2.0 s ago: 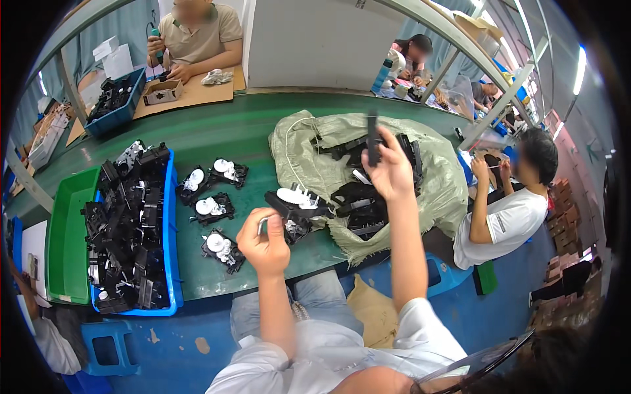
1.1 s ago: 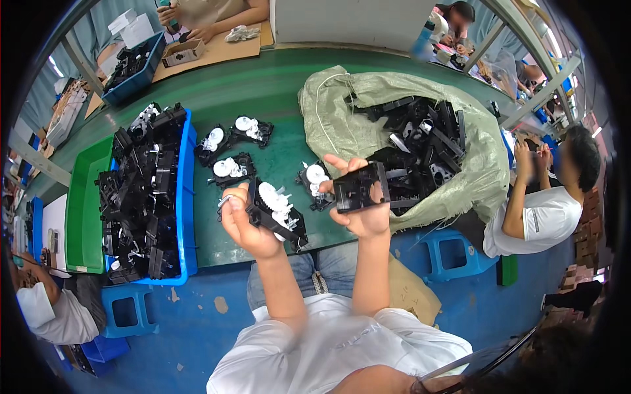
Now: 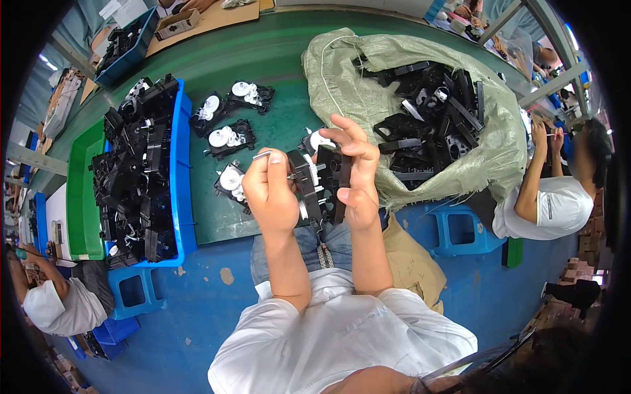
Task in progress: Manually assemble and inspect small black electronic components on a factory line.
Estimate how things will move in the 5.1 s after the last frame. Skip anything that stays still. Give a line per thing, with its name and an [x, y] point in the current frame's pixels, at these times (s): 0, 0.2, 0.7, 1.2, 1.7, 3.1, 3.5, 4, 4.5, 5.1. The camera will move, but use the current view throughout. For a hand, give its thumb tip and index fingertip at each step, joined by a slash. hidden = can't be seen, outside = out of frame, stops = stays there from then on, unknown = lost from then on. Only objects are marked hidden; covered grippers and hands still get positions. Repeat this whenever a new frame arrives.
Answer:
black gearbox base with white gears and metal crank: [307, 187] [307, 188] [313, 184] [322, 184] [331, 170] [369, 166] [352, 153] [104, 168] [103, 131] hidden
black plastic gearbox cover: [337, 184] [338, 185] [336, 184] [339, 185] [347, 175] [374, 181] [357, 164] [90, 182] [101, 132] hidden
black gearbox base with white gears and metal crank: hidden hidden hidden hidden hidden hidden [286, 39] [286, 39] [286, 39] [253, 47]
left hand: [276, 157]/[287, 172] [279, 155]/[290, 170] [289, 154]/[297, 167] [309, 158]/[311, 163] [339, 195]/[322, 135] [359, 197]/[355, 164] [348, 186]/[333, 154] [112, 187]/[88, 159] [101, 132]/[103, 115] [263, 65]/[260, 67]
right hand: [339, 197]/[340, 149] [337, 197]/[343, 150] [334, 196]/[341, 154] [341, 188]/[340, 147] [380, 164]/[368, 123] [410, 159]/[377, 154] [397, 144]/[365, 131] [340, 155]/[326, 150] [356, 164]/[350, 160] [400, 167]/[395, 160]

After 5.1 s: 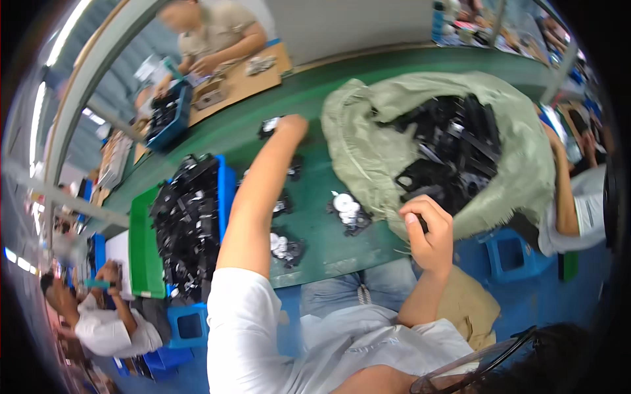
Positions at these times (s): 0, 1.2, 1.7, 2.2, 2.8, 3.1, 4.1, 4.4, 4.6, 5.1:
black gearbox base with white gears and metal crank: [271, 127] [236, 226] [272, 262] [299, 252] [311, 250] [316, 248] [358, 226] [388, 229] [395, 229] [315, 250]
black plastic gearbox cover: hidden [428, 151] [411, 226] [349, 235] [351, 236] [353, 235] [376, 214] [394, 235] [400, 235] [338, 240]
left hand: [293, 129]/[291, 131] [261, 154]/[258, 148] [270, 229]/[265, 224] [293, 216]/[291, 210] [304, 213]/[301, 208] [312, 210]/[308, 205] [373, 243]/[357, 198] [391, 248]/[381, 218] [395, 248]/[385, 223] [334, 255]/[314, 236]
right hand: [411, 220]/[405, 214] [435, 166]/[438, 139] [407, 222]/[430, 182] [356, 223]/[346, 199] [351, 221]/[341, 202] [361, 216]/[343, 203] [405, 206]/[387, 185] [419, 208]/[397, 207] [424, 204]/[402, 209] [372, 198]/[351, 197]

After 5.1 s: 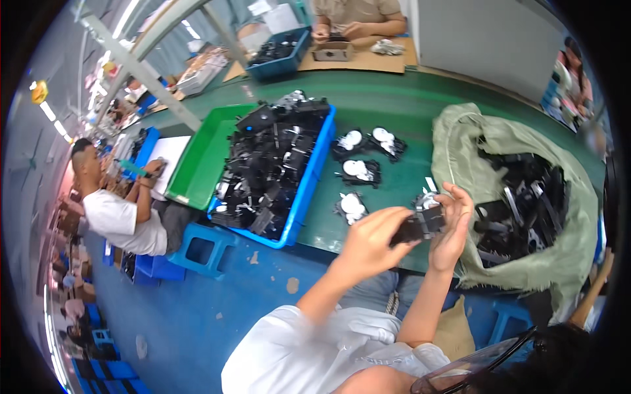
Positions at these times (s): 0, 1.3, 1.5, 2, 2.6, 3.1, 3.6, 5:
black gearbox base with white gears and metal crank: hidden [425, 118] [426, 120] [401, 70] [471, 187] [401, 221] [392, 220] [416, 226]
black plastic gearbox cover: hidden hidden hidden hidden [509, 216] [480, 243] [463, 229] [436, 227]
left hand: [411, 241]/[407, 214] [412, 127]/[406, 119] [424, 132]/[412, 125] [385, 73]/[377, 69] [434, 186]/[434, 181] [371, 207]/[384, 194] [359, 195]/[369, 197] [397, 201]/[405, 210]
right hand: [465, 207]/[449, 198] [474, 233]/[469, 228] [488, 239]/[485, 233] [508, 232]/[509, 226] [510, 218]/[509, 207] [495, 239]/[495, 224] [477, 241]/[455, 219] [439, 240]/[444, 210]

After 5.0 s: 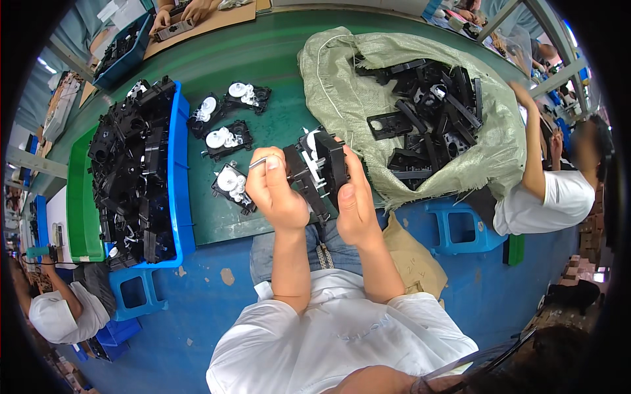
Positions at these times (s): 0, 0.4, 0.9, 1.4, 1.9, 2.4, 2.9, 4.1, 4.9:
black gearbox base with white gears and metal crank: [307, 181] [310, 180] [318, 177] [302, 159] [289, 156] [317, 155] [357, 194] [389, 212] [88, 243]
black plastic gearbox cover: [332, 169] [331, 169] [335, 167] [308, 158] [287, 164] [311, 167] [355, 200] [394, 221] [83, 239]
left hand: [272, 159]/[287, 166] [276, 154]/[290, 163] [291, 156]/[305, 161] [270, 157]/[277, 134] [303, 166]/[275, 122] [306, 181]/[291, 162] [331, 213]/[339, 175] [365, 230]/[371, 200] [80, 247]/[88, 254]
right hand: [343, 184]/[335, 146] [342, 183]/[334, 148] [344, 183]/[336, 147] [315, 194]/[320, 133] [333, 156]/[333, 119] [390, 169]/[370, 148] [410, 183]/[386, 179] [434, 184]/[415, 198] [221, 250]/[206, 246]

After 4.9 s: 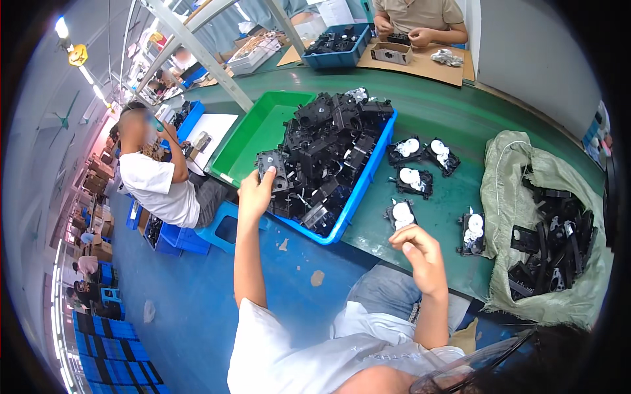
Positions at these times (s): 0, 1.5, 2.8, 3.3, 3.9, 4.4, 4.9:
green plastic tray: [254, 136] [216, 201] [308, 251] [336, 171] [372, 172] stops
blue bin full of black gearboxes: [330, 163] [323, 155] [286, 136] stops
black gearbox base with white gears and metal crank: hidden hidden hidden hidden [498, 151] [479, 138] [465, 141]
left hand: [270, 172]/[267, 181] [191, 243]/[193, 243] [243, 297]/[246, 287] [299, 229]/[300, 221] [346, 227]/[339, 208] [470, 136]/[465, 134] [489, 161]/[484, 157]
right hand: [405, 249]/[396, 241] [354, 173]/[361, 163] [356, 133]/[344, 131] [475, 203]/[467, 191] [503, 246]/[501, 235] [511, 274]/[516, 262] [496, 246]/[499, 235]

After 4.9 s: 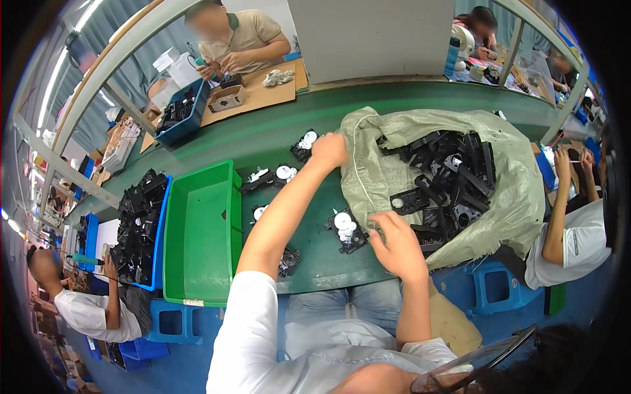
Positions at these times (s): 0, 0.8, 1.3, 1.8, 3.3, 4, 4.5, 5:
black gearbox base with white gears and metal crank: [306, 145] [295, 130] [316, 113] [337, 228] [334, 266] [337, 263] [340, 263] [342, 261]
black plastic gearbox cover: [409, 201] [409, 201] [401, 195] [419, 187] [377, 253] [355, 259] stops
left hand: [340, 149]/[334, 148] [300, 116]/[295, 118] [316, 89]/[315, 95] [276, 211]/[287, 212] [306, 237]/[311, 242] [312, 227]/[318, 231] [318, 226]/[322, 229] [323, 228]/[325, 228]
right hand: [378, 233]/[375, 220] [421, 222]/[420, 210] [420, 199]/[409, 184] [407, 212]/[418, 178] [399, 241]/[383, 214] [366, 253]/[358, 221] [366, 250]/[358, 222] [356, 244]/[346, 229]

